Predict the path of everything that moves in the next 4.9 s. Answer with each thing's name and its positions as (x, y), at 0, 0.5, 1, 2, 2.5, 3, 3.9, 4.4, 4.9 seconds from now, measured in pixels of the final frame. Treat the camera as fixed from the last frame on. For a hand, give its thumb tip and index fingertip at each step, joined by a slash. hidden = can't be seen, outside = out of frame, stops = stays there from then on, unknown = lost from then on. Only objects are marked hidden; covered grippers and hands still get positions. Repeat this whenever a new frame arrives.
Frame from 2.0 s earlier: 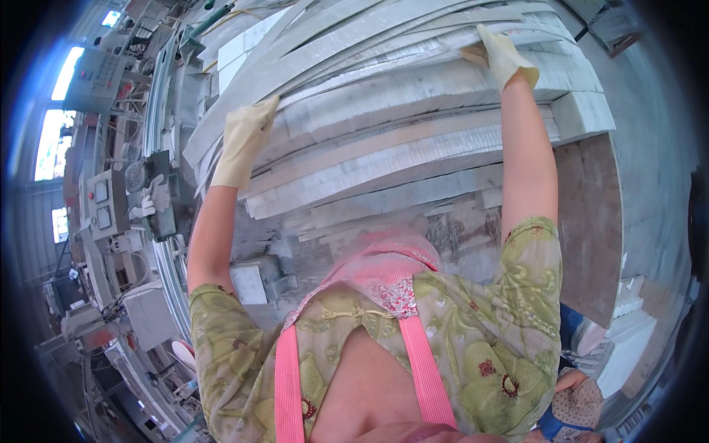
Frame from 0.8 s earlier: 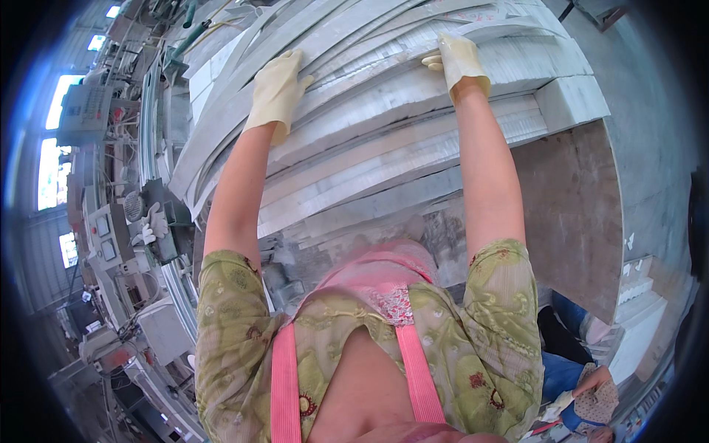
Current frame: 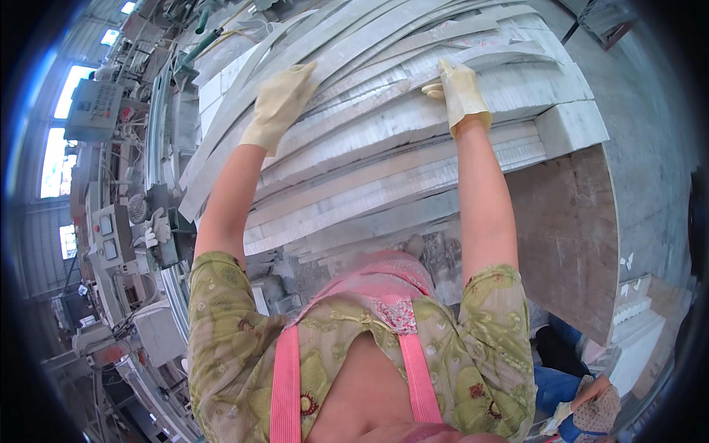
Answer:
long thin marble strips (bunch): (366, 104) (367, 104) (387, 94) (397, 84) (329, 141) (316, 150) (311, 140) (275, 81) (353, 203)
left hand: (313, 84)/(311, 60) (311, 82)/(311, 65) (404, 55)/(401, 35) (416, 36)/(409, 37) (445, 66)/(439, 62) (360, 207)/(358, 188) (281, 163)/(315, 149) (233, 125)/(304, 84) unknown
right hand: (444, 60)/(434, 72) (442, 62)/(434, 74) (440, 59)/(431, 75) (432, 62)/(426, 77) (420, 69)/(407, 65) (408, 49)/(397, 58) (406, 3)/(391, 24) unknown

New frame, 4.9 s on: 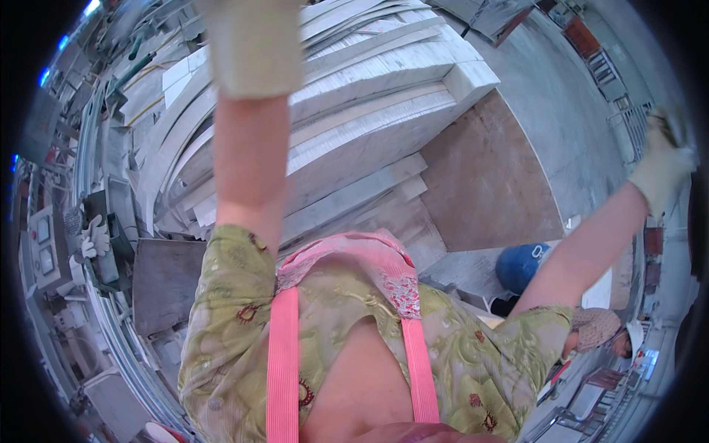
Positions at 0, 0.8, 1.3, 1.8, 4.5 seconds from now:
long thin marble strips (bunch): (328, 124) (337, 249) (311, 227) (317, 223) (295, 240)
right hand: (678, 125)/(669, 108) (406, 189)/(407, 193) (377, 178)/(376, 181) (381, 175)/(377, 177) unknown

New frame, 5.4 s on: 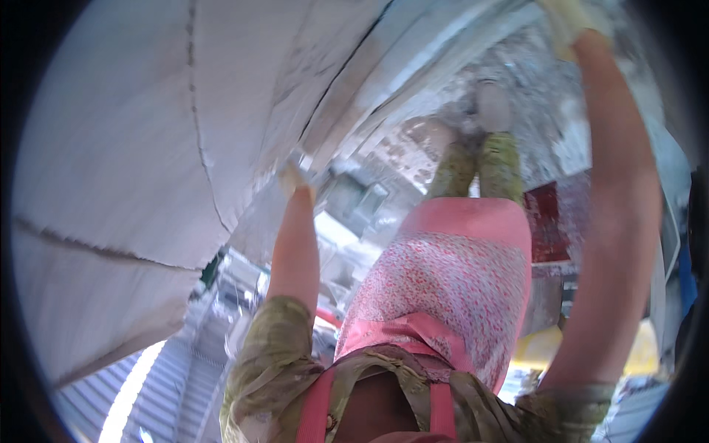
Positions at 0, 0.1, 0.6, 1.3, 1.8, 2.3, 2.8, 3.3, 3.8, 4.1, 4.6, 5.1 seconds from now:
long thin grey marble strip: hidden hidden hidden hidden (27, 229) (27, 229) (27, 229) hidden hidden hidden (121, 437) outside
left hand: (293, 157)/(292, 163) (298, 169)/(298, 168) outside/(584, 425) unknown

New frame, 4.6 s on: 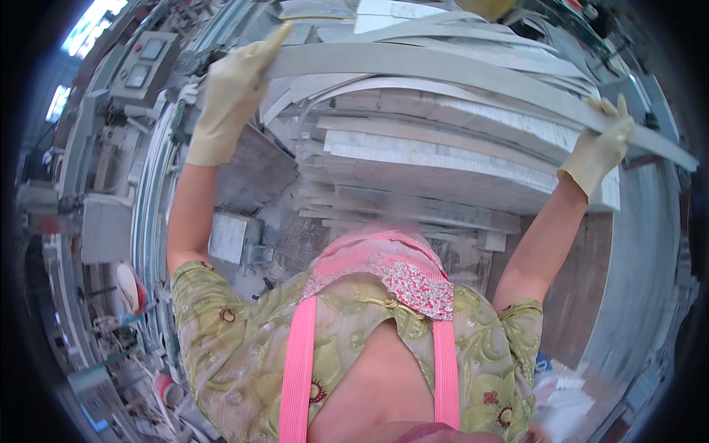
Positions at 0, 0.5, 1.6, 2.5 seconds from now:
long thin grey marble strip: (427, 64) (459, 226) (420, 200) (398, 197)
left hand: (259, 65)/(280, 25) (300, 188)/(314, 178) (309, 197)/(307, 190) (340, 184)/(332, 181)
right hand: (626, 119)/(615, 103) (554, 253)/(546, 247) (479, 202)/(480, 206) (314, 333)/(313, 329)

